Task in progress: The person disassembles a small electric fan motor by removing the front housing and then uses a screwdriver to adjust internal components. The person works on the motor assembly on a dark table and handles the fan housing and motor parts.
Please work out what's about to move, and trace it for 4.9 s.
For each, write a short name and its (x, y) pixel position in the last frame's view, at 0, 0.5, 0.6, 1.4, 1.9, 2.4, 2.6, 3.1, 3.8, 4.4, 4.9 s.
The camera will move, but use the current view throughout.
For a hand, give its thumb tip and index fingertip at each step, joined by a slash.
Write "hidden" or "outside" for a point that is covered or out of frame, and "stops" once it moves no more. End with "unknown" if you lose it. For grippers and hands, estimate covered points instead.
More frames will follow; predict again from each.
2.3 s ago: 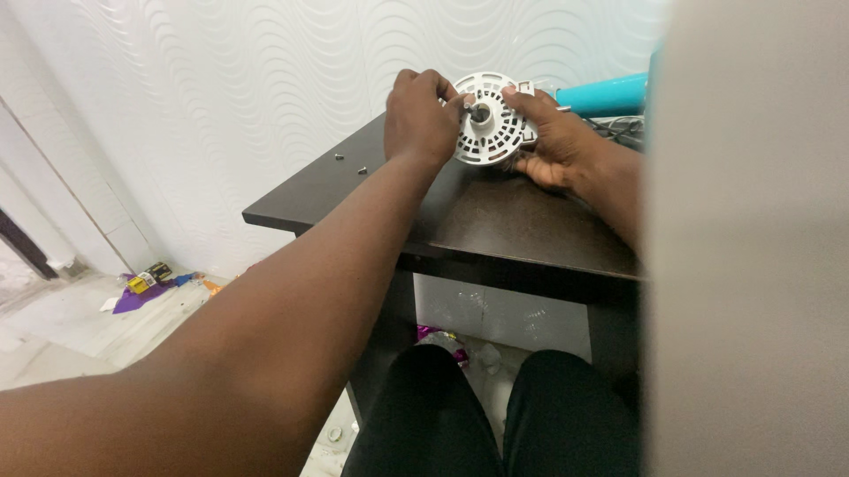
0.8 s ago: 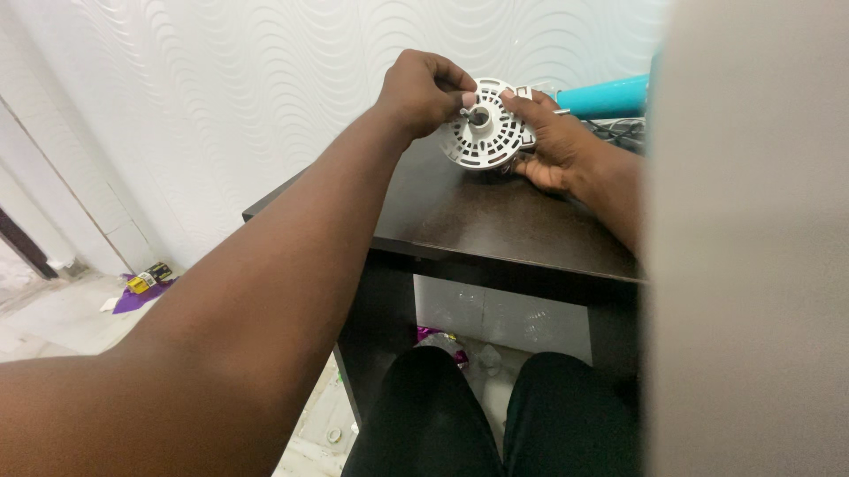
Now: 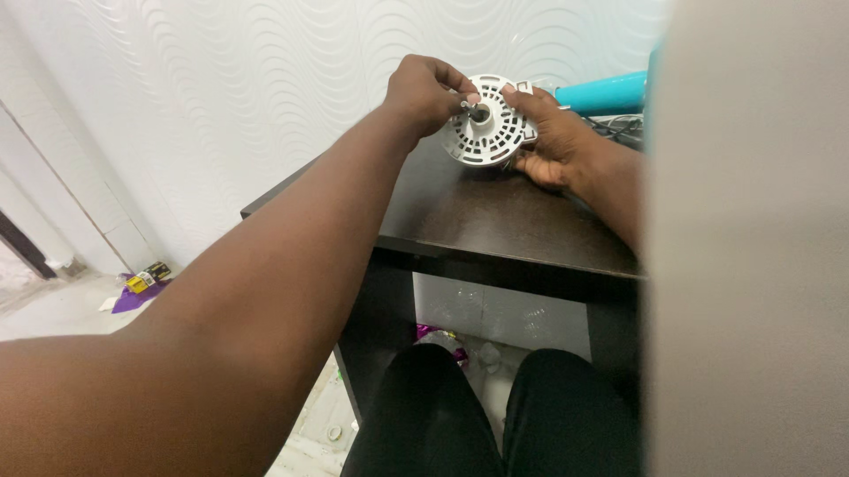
left hand: (476, 103)/(468, 97) (476, 100)/(468, 95) (478, 100)/(469, 96) (478, 103)/(467, 99) (473, 101)/(464, 96) (478, 94)/(469, 88) (479, 96)/(469, 90) (475, 103)/(473, 96) (475, 105)/(450, 86) (472, 118)/(457, 114) (476, 123)/(461, 110)
right hand: (504, 89)/(508, 91) (558, 72)/(511, 94) (560, 71)/(509, 93) (563, 76)/(510, 93) (559, 78)/(512, 88) (555, 76)/(510, 89) (560, 73)/(506, 87) (557, 79)/(509, 91) (559, 80)/(508, 95) (539, 80)/(525, 116) (541, 87)/(551, 104)

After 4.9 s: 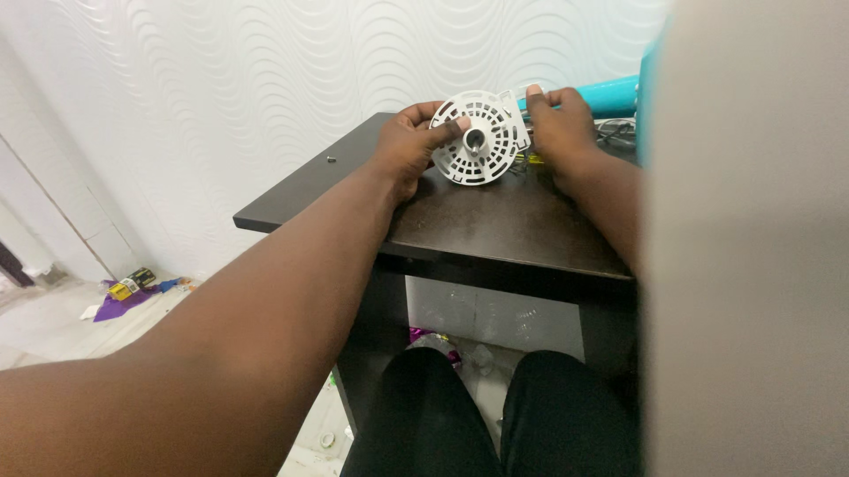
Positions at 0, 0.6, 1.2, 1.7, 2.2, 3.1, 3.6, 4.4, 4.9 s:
fan motor with white vented housing: (476, 138) (470, 143) (475, 141) (500, 135) (479, 121) (460, 95) (462, 100) stops
left hand: (465, 123)/(450, 111) (458, 115)/(459, 107) (467, 116)/(466, 111) (480, 130)/(451, 111) (460, 113)/(448, 105) (494, 125)/(417, 48) (467, 127)/(434, 67) (466, 127)/(442, 76) (466, 134)/(442, 79)
right hand: (529, 87)/(539, 103) (468, 126)/(484, 121) (487, 118)/(499, 115) (565, 98)/(571, 101) (551, 81)/(550, 86) (511, 69)/(524, 69) (506, 73)/(516, 69) (496, 84)/(506, 78) (500, 86)/(507, 79)

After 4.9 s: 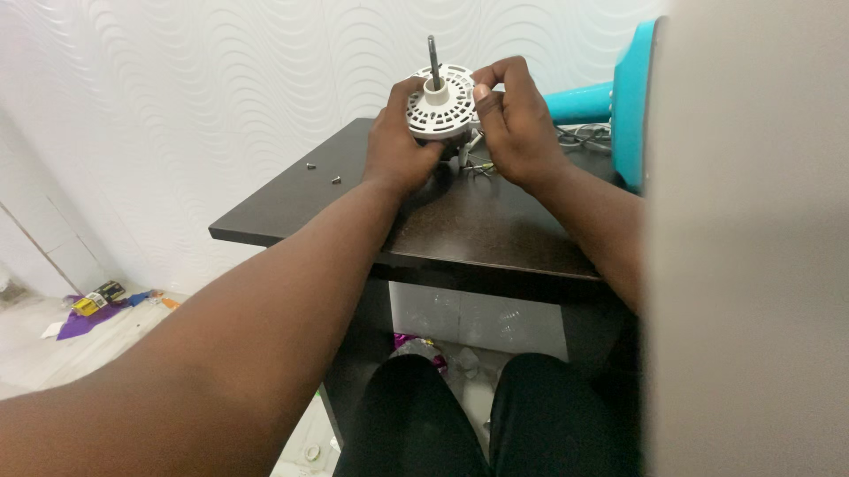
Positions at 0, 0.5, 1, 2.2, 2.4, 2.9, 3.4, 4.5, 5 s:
left hand: (447, 136)/(421, 81) (435, 140)/(417, 88) stops
right hand: (478, 88)/(485, 81) (480, 82)/(489, 77) (481, 79)/(490, 76) (481, 71)/(497, 64) (470, 68)/(482, 60) (462, 83)/(459, 69) (465, 74)/(465, 62) (457, 92)/(453, 56) (462, 71)/(461, 44)

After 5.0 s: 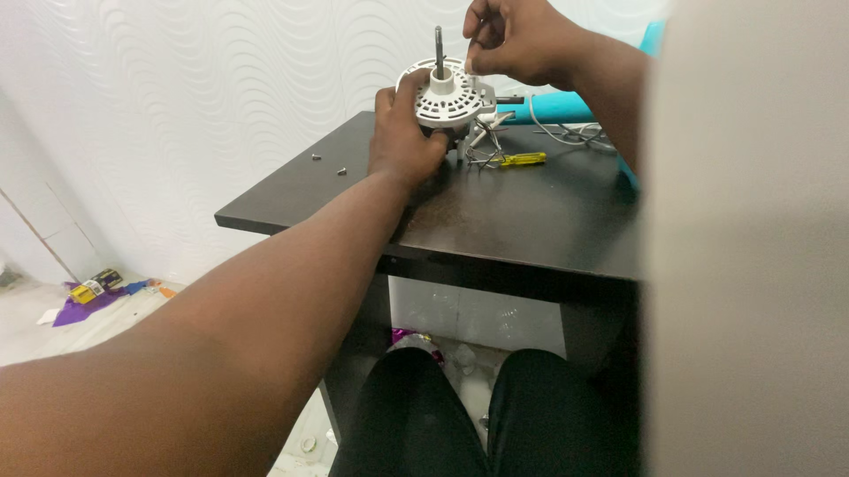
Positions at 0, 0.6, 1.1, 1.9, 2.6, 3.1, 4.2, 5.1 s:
small metal screw: (468, 65) (466, 69) (465, 79) (462, 79) (463, 78) (464, 76) (462, 86) (462, 86)
left hand: (443, 136)/(427, 72) (446, 135)/(427, 71) (446, 136)/(428, 74) (446, 134)/(425, 72) (453, 134)/(426, 75) (447, 135)/(426, 75) (445, 136)/(424, 65) (443, 134)/(399, 55)
right hand: (473, 66)/(473, 38) (470, 73)/(468, 40) (468, 84)/(466, 47) (468, 85)/(475, 73) (472, 87)/(472, 75) (469, 86)/(469, 70) (497, 65)/(509, 53) (527, 160)/(530, 152)

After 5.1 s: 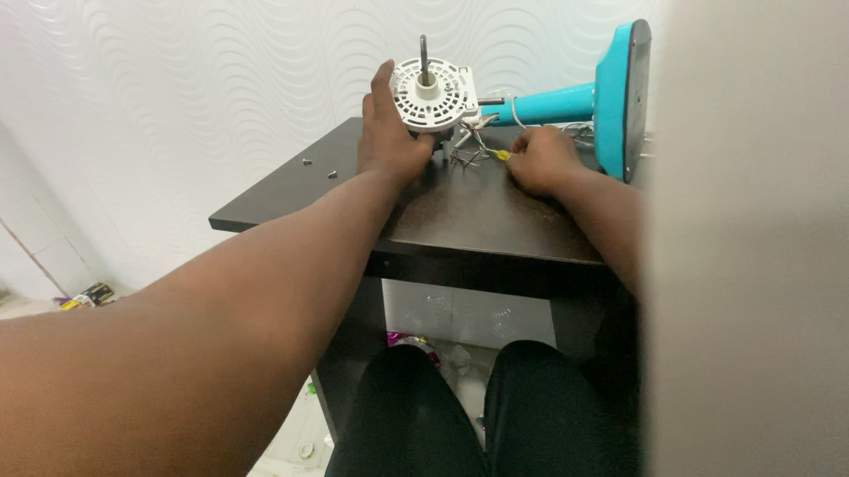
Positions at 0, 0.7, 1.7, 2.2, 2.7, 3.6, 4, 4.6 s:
yellow screwdriver: (503, 155) (518, 135) (475, 50) (471, 47) stops
left hand: (431, 136)/(387, 60) (430, 139)/(373, 71) (433, 138)/(376, 69) stops
right hand: (515, 160)/(518, 152) (525, 107)/(542, 115) (481, 51)/(490, 37) (470, 49)/(491, 31) (457, 46)/(482, 20) (462, 31)/(481, 20) (478, 42)/(488, 28) (467, 41)/(481, 19)

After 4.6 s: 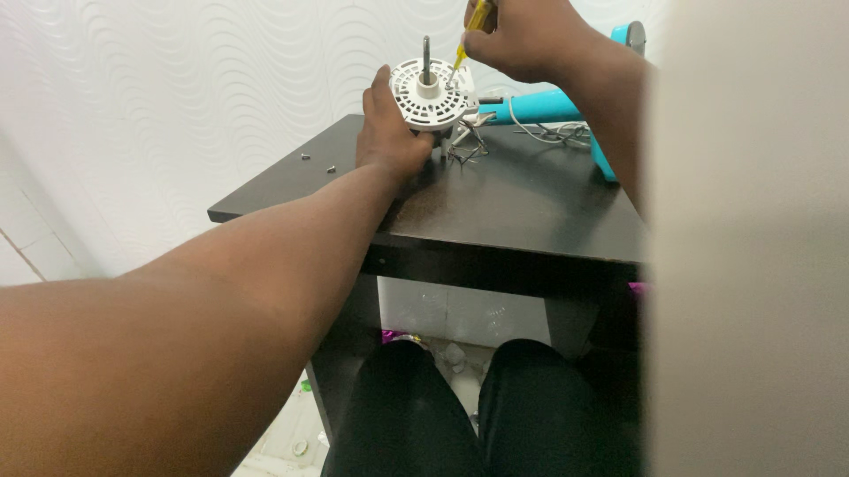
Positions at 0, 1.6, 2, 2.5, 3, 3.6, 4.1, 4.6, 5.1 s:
right hand: (466, 38)/(480, 16) outside/(460, 5) (463, 12)/(469, 24) (454, 17)/(463, 20) (454, 19)/(474, 18) (460, 23)/(488, 28) (449, 15)/(475, 24) (452, 5)/(470, 14) (462, 46)/(467, 22)

